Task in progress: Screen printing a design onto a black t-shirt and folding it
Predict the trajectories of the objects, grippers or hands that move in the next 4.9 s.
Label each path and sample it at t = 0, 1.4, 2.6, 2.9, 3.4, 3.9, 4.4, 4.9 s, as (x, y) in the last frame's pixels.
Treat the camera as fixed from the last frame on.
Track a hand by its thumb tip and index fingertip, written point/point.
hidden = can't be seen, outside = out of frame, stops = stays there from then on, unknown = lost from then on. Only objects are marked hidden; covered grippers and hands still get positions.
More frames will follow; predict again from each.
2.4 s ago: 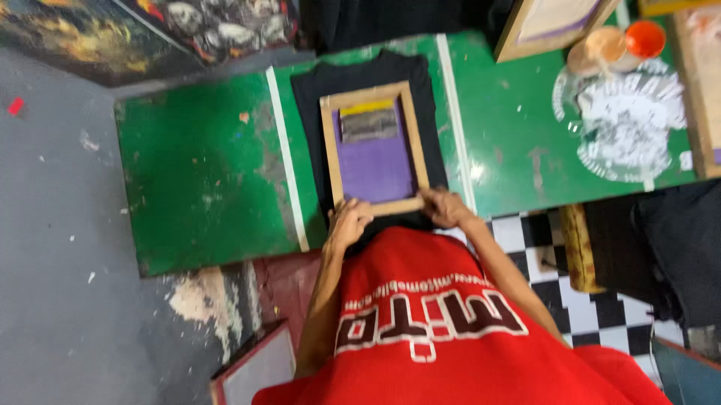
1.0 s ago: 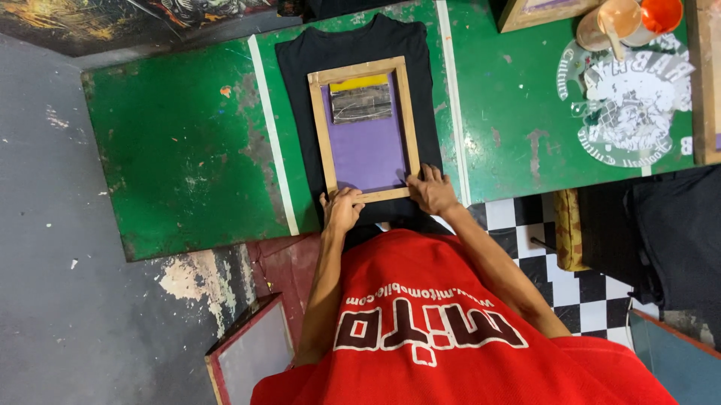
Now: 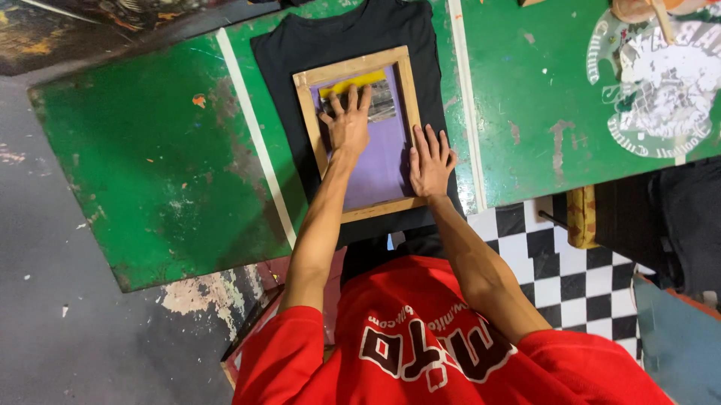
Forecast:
small squeegee with yellow blade: (357, 99) (368, 156) (361, 106) (362, 111) (373, 181) (364, 106) (373, 179) (361, 103)
left hand: (355, 129)/(367, 87) (372, 176)/(381, 140) (363, 131)/(372, 94) (362, 137)/(373, 99) (375, 202)/(384, 165) (361, 134)/(373, 96) (376, 199)/(384, 165) (361, 128)/(372, 92)

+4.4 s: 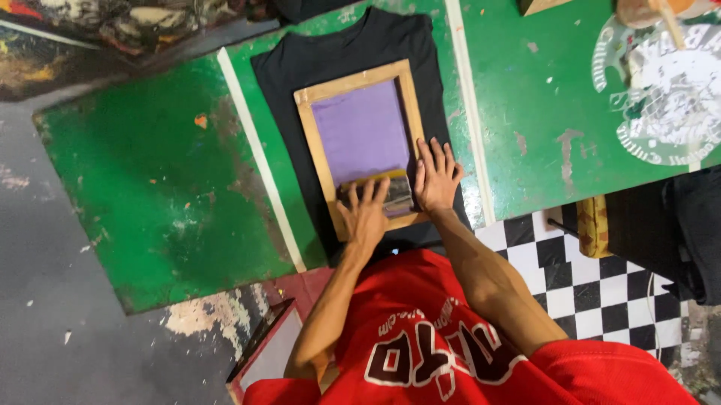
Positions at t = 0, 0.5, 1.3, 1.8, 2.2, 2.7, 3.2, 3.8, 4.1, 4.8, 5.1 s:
small squeegee with yellow blade: (375, 195) (361, 119) (361, 125) (358, 118) stops
left hand: (379, 214)/(386, 180) (362, 142)/(372, 107) (362, 151)/(372, 111) (364, 183)/(367, 142) (382, 232)/(371, 215) (373, 234)/(368, 221) (369, 239)/(364, 221) (366, 234)/(361, 214) (369, 238)/(364, 220) (359, 212)/(354, 200) (332, 174)/(317, 167)
right hand: (420, 162)/(419, 141) (420, 163)/(420, 141) (419, 164)/(418, 142) (420, 164)/(420, 142) (422, 163)/(420, 141) (422, 231)/(421, 206) (426, 230)/(428, 207) (426, 226)/(429, 203) (425, 230)/(428, 210) (412, 211)/(424, 182) (410, 167)/(431, 145)

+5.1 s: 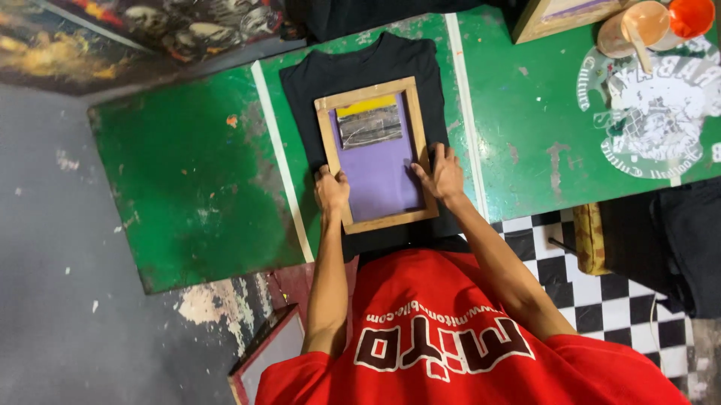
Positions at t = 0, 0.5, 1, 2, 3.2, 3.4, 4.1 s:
small wooden screen printing frame with purple mesh: (376, 155) (375, 155) (457, 150) (538, 128) (550, 129) stops
black t-shirt stretched over a board: (372, 146) (372, 146) (372, 146) (372, 146) (378, 146) (377, 153) (665, 250)
left hand: (341, 173)/(328, 167) (339, 174)/(328, 172) (418, 179)/(404, 181) (495, 144)/(477, 144) (337, 196)/(319, 189) (346, 192)/(341, 194) (540, 201)/(544, 192)
right hand: (412, 167)/(431, 149) (413, 175)/(426, 154) (505, 160)/(515, 149) (584, 143)/(597, 135) (431, 166)/(450, 159) (435, 174)/(437, 179) outside

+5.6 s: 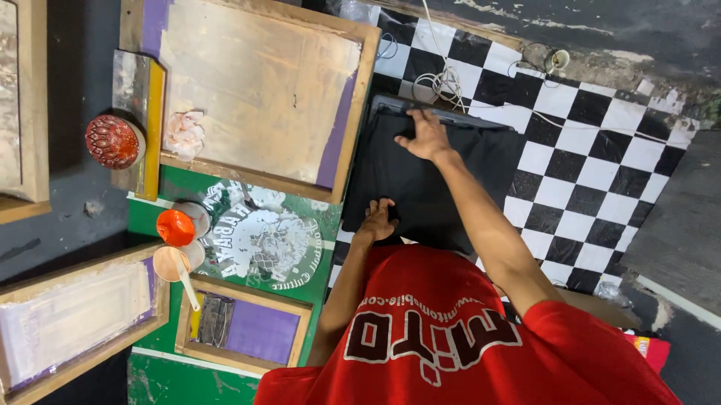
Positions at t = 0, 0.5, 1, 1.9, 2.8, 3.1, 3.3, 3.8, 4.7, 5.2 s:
stack of black t-shirts: (434, 180) (432, 186) (430, 204) (419, 302) outside outside outside outside outside outside
left hand: (397, 222)/(392, 204) (393, 222)/(387, 207) (398, 214)/(390, 202) (382, 298)/(367, 283) outside outside outside outside outside outside
right hand: (397, 139)/(407, 113) (389, 156)/(398, 130) (394, 218)/(399, 193) outside/(406, 394) outside outside outside outside outside outside

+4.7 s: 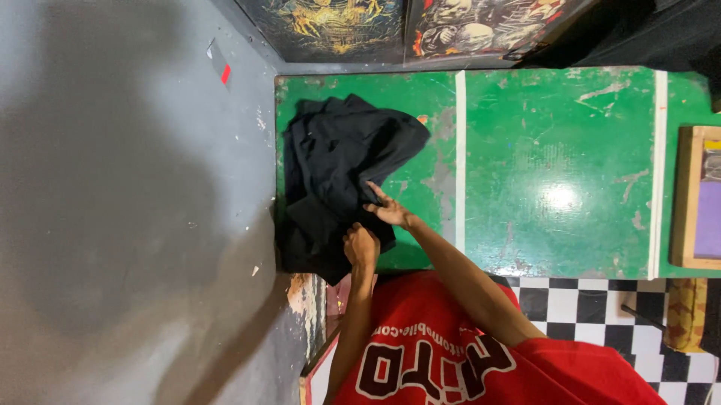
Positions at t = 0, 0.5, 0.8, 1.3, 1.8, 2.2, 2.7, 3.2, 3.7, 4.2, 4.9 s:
stack of black t-shirts: (344, 180) (325, 195) stops
loose black t-shirt: hidden hidden (442, 220) (527, 230) (566, 235) (623, 188) (642, 183) (630, 203) (660, 201) (671, 205) (675, 209)
left hand: (366, 229)/(358, 226) (375, 193)/(375, 186) (494, 308)/(513, 296) (460, 245)/(464, 231) (516, 229)/(510, 217) (593, 164)/(553, 164) (639, 200)/(649, 195) (678, 246)/(683, 220) (713, 256)/(713, 207) (697, 248)/(696, 240) (673, 235)/(672, 237)
right hand: (363, 205)/(366, 181) (388, 209)/(388, 202) (413, 214)/(414, 196) (572, 256)/(562, 202) (643, 221)/(644, 197) (696, 177)/(695, 175) (660, 208)/(659, 207) (649, 238)/(648, 240) (683, 233)/(681, 237) (681, 247)/(684, 245) (688, 244)/(686, 241)

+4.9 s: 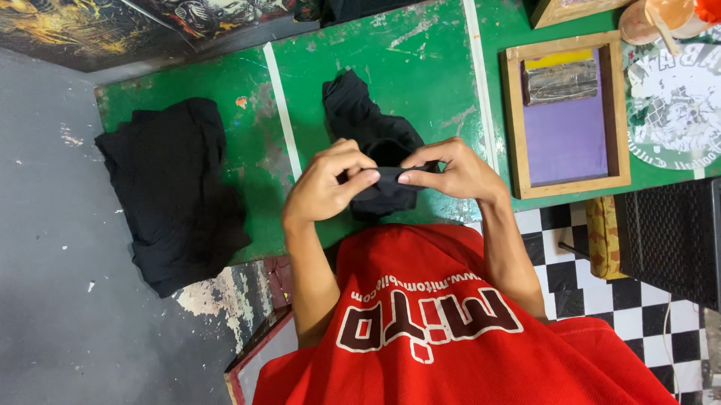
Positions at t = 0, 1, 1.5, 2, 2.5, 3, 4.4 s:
loose black t-shirt: (374, 146) (391, 148) (399, 148) (387, 155) (393, 102) stops
left hand: (377, 174)/(376, 175) (382, 160)/(376, 159) (395, 174)/(395, 186) (389, 166)/(393, 161) (354, 155)/(371, 161) (380, 162)/(379, 162) (389, 160)/(390, 155)
right hand: (401, 179)/(397, 176) (418, 143)/(425, 98) (433, 121)/(430, 112) (416, 143)/(395, 169) (409, 139)/(400, 140) (389, 164)/(391, 149) (419, 156)/(405, 145)

